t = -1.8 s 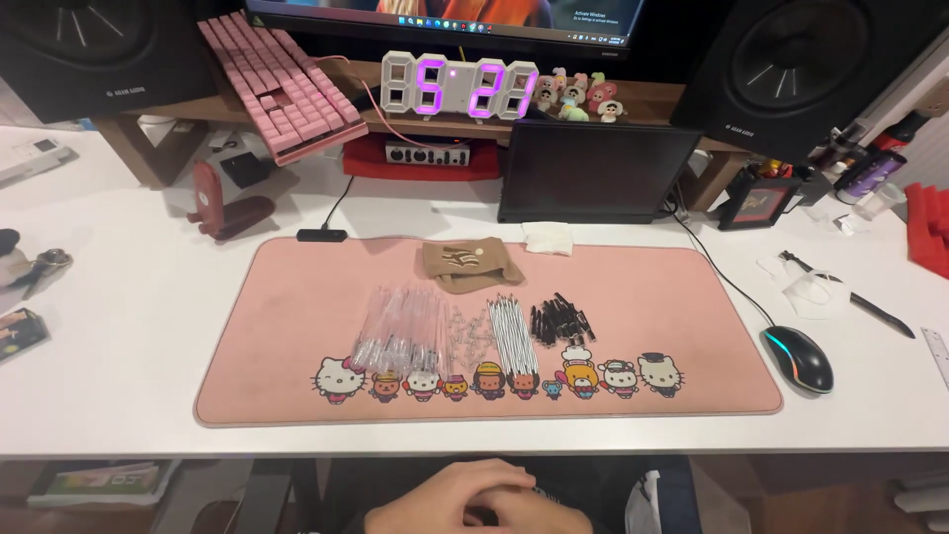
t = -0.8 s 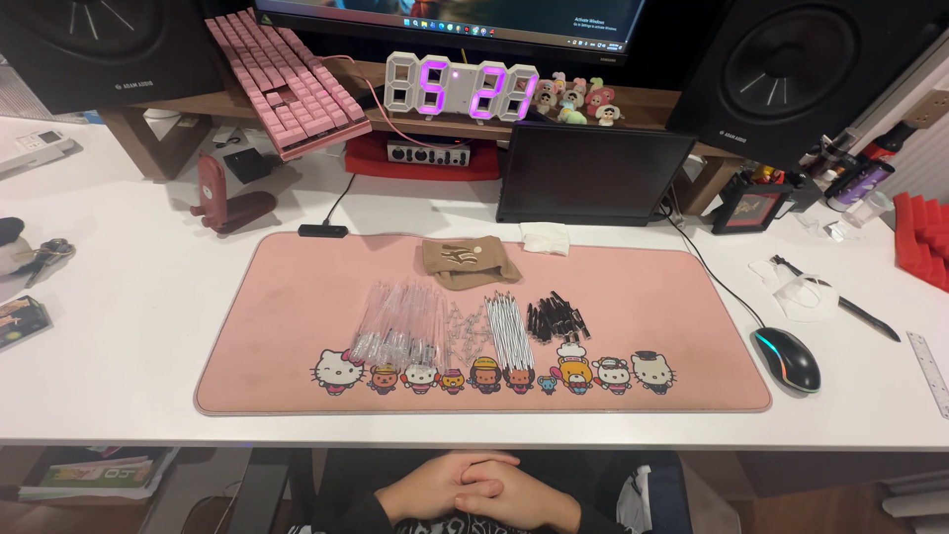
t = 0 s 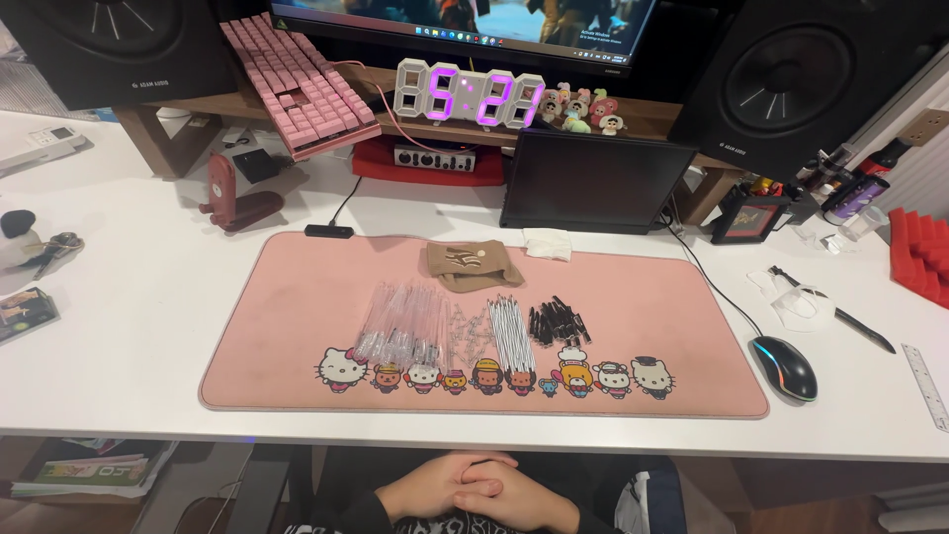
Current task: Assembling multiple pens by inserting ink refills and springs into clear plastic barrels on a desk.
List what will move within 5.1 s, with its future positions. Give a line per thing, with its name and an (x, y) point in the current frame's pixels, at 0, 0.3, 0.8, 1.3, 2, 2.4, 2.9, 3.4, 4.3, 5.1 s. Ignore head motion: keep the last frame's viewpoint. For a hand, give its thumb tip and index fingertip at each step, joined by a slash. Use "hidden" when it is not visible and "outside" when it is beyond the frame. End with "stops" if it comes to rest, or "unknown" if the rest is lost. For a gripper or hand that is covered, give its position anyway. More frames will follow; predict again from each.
bunch of clear pen barrels: (405, 326) (405, 326) (405, 326) (412, 321) (383, 322) (378, 322) (367, 329) stops
clear pen barrel: hidden hidden hidden hidden hidden hidden hidden hidden (329, 299) (483, 242)
left hand: (500, 485)/(516, 469) (490, 502)/(516, 463) (369, 302)/(352, 298) (447, 313)/(396, 269) (417, 316)/(375, 274) (416, 305)/(369, 274) (353, 333)/(334, 295) (336, 318)/(324, 321) (327, 305)/(309, 314) (475, 259)/(474, 253)
right hand: (455, 498)/(453, 501) (461, 526)/(455, 515) (516, 466)/(506, 465) (512, 441)/(505, 440) (513, 442)/(503, 438) (512, 442)/(502, 440) (507, 435)/(498, 431) (482, 360)/(476, 350) (454, 250)/(451, 241) (486, 241)/(480, 237)

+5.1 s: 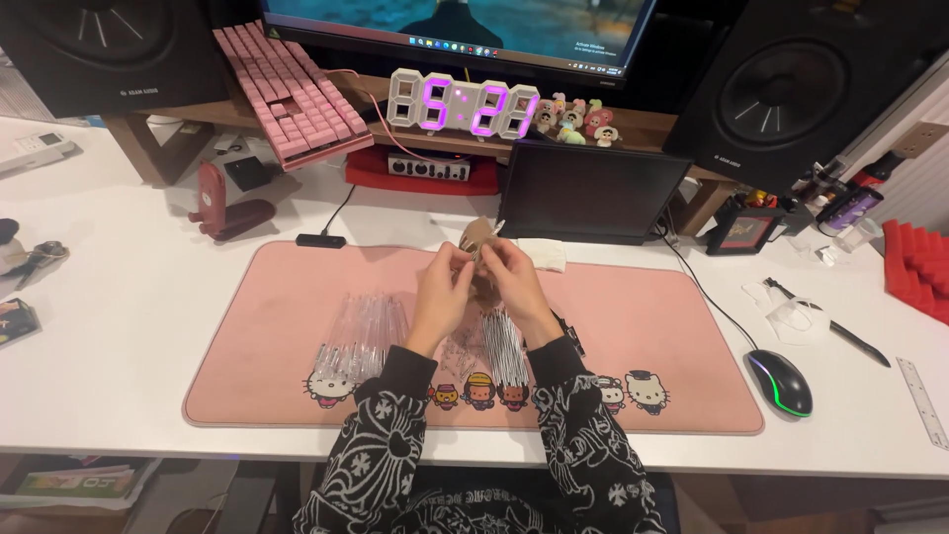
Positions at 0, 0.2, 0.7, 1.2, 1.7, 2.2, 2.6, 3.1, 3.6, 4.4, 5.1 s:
brown cloth with logo: (479, 260) (481, 259) (479, 259) (486, 259) (475, 257) (470, 256) (493, 257) (472, 256) (494, 256) (499, 255) (481, 261)
clear pen barrel: (480, 249) (483, 248) (486, 251) (487, 260) (482, 247) (478, 249) (497, 258) (483, 248) (497, 263) (493, 266) (439, 244)
left hand: (473, 266)/(472, 260) (479, 271)/(470, 264) (485, 279)/(477, 289) (494, 280)/(484, 290) (487, 271)/(477, 280) (479, 263)/(482, 291) (495, 281)/(493, 299) (485, 267)/(482, 283) (488, 285)/(488, 316) (488, 277)/(484, 292) (443, 245)/(453, 241)
right hand: (484, 248)/(477, 244) (485, 248)/(476, 246) (492, 236)/(486, 229) (501, 232)/(501, 227) (481, 234)/(489, 231) (484, 240)/(481, 235) (518, 230)/(512, 225) (483, 242)/(472, 243) (521, 231)/(515, 223) (526, 230)/(517, 223) (495, 239)/(489, 247)

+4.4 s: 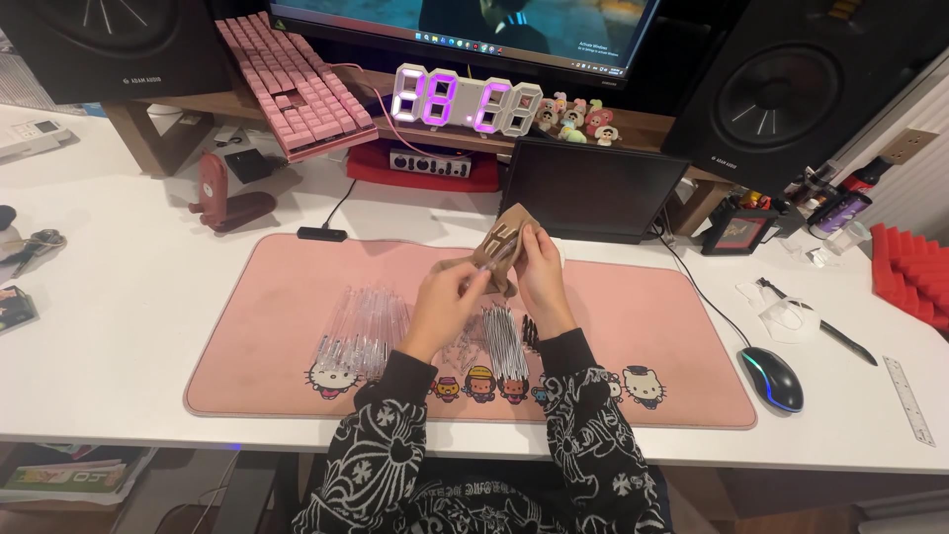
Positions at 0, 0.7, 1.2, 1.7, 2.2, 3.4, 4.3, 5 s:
clear pen barrel: (494, 263) (441, 240) (482, 254) (499, 259) stops
left hand: (490, 273)/(485, 288) (445, 241)/(455, 237) (485, 262)/(481, 271) (496, 274)/(497, 280) (497, 271)/(496, 280) (497, 282)/(484, 287) (487, 264)/(495, 286) (492, 271)/(495, 285)
right hand: (526, 228)/(517, 221) (496, 236)/(490, 244) (491, 238)/(484, 239) (514, 234)/(504, 234) (506, 234)/(498, 235) (512, 229)/(501, 233) stops

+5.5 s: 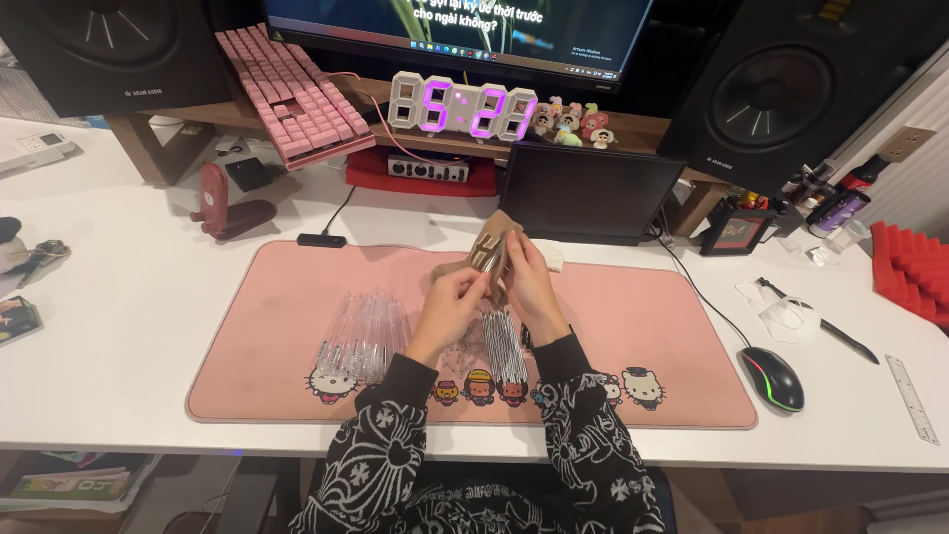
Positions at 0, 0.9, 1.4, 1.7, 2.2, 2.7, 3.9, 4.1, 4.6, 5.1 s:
brown cloth with logo: (488, 254) (494, 252) (496, 247) (498, 249) (488, 251) (487, 256) (494, 254) (498, 256) (488, 262) (464, 270)
clear pen barrel: (494, 260) (496, 261) (497, 259) (497, 262) (494, 255) (475, 253) (480, 262) (475, 261) (400, 203) (408, 229)
left hand: (490, 275)/(496, 291) (493, 280)/(498, 293) (488, 278)/(495, 293) (492, 281)/(496, 292) (493, 274)/(498, 285) (467, 256)/(466, 251) (484, 268)/(486, 265) (472, 265)/(470, 259) (381, 202)/(379, 199) (392, 225)/(389, 222)
right hand: (510, 234)/(500, 229) (522, 231)/(512, 228) (519, 227)/(511, 228) (524, 227)/(516, 228) (510, 230)/(501, 229) (511, 231)/(502, 233) (506, 235)/(498, 239) (518, 231)/(510, 237) (494, 247)/(498, 233) (451, 311)/(453, 308)

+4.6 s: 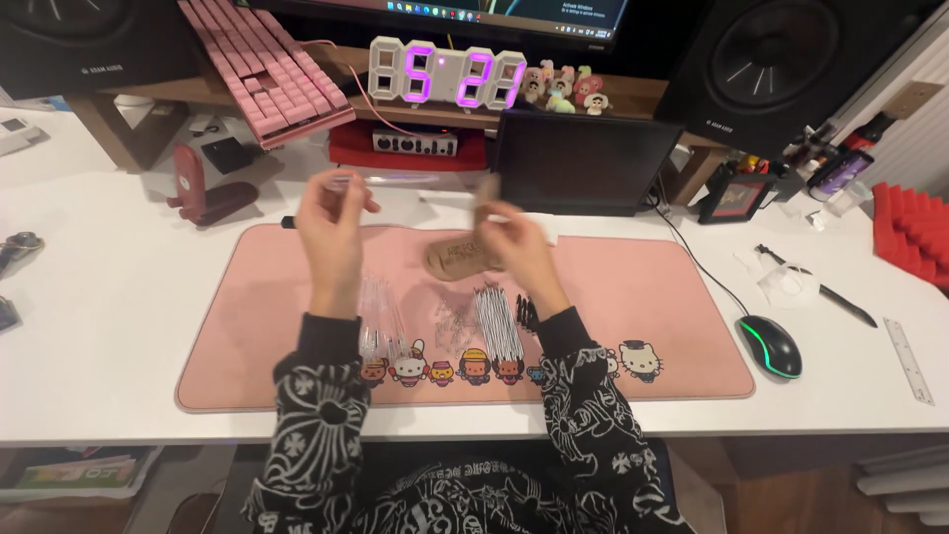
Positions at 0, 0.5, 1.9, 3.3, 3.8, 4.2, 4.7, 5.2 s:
brown cloth with logo: (469, 245) (439, 260) stops
clear pen barrel: (381, 181) (393, 208) (382, 214) (401, 224) (407, 227) stops
left hand: (361, 181)/(358, 178) (375, 205)/(372, 201) (360, 205)/(365, 205) (413, 215)/(441, 211) (421, 220)/(447, 217) (424, 220)/(450, 219) (429, 222)/(456, 221) (431, 222)/(458, 222)
right hand: (484, 224)/(488, 208) (443, 291)/(445, 288) (442, 276)/(450, 278) (483, 221)/(483, 211) (477, 224)/(477, 215) (471, 228)/(471, 219) (460, 233)/(462, 226) (464, 233)/(462, 225)

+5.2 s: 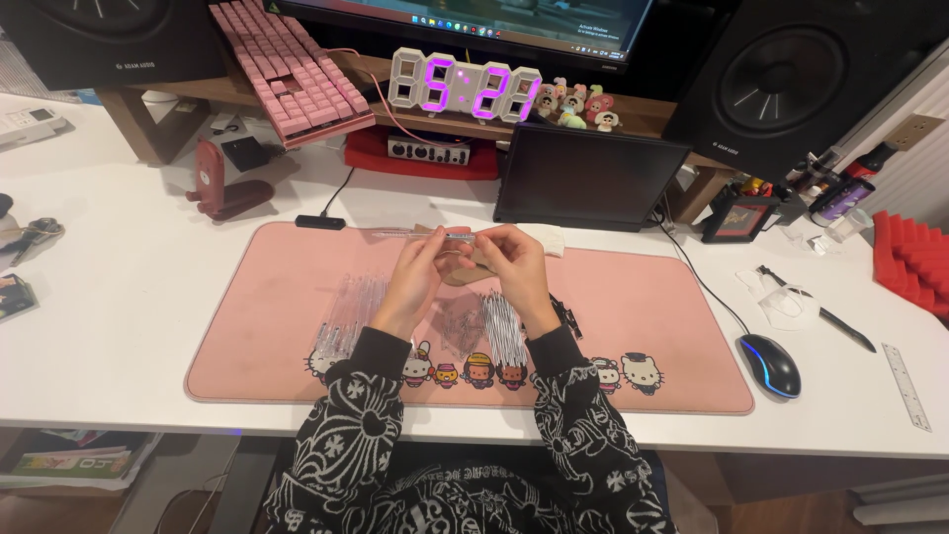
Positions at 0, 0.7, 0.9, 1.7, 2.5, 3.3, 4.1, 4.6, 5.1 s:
clear pen barrel: (423, 234) (424, 235) (424, 237) (425, 238) (430, 238) (448, 234) (495, 254) (468, 267) (433, 260)
left hand: (443, 228)/(469, 230) (445, 229)/(470, 237) (445, 229)/(470, 241) (447, 229)/(471, 241) (445, 232)/(468, 228) (443, 229)/(462, 225) (483, 269)/(489, 262) (464, 277)/(466, 270) (432, 274)/(434, 265)
right hand: (475, 241)/(473, 233) (476, 239)/(476, 235) (475, 238)/(476, 236) (477, 236)/(477, 235) (476, 237)/(476, 231) (496, 226)/(496, 219) (527, 216)/(522, 209) (518, 246)/(517, 242) (567, 288)/(569, 286)

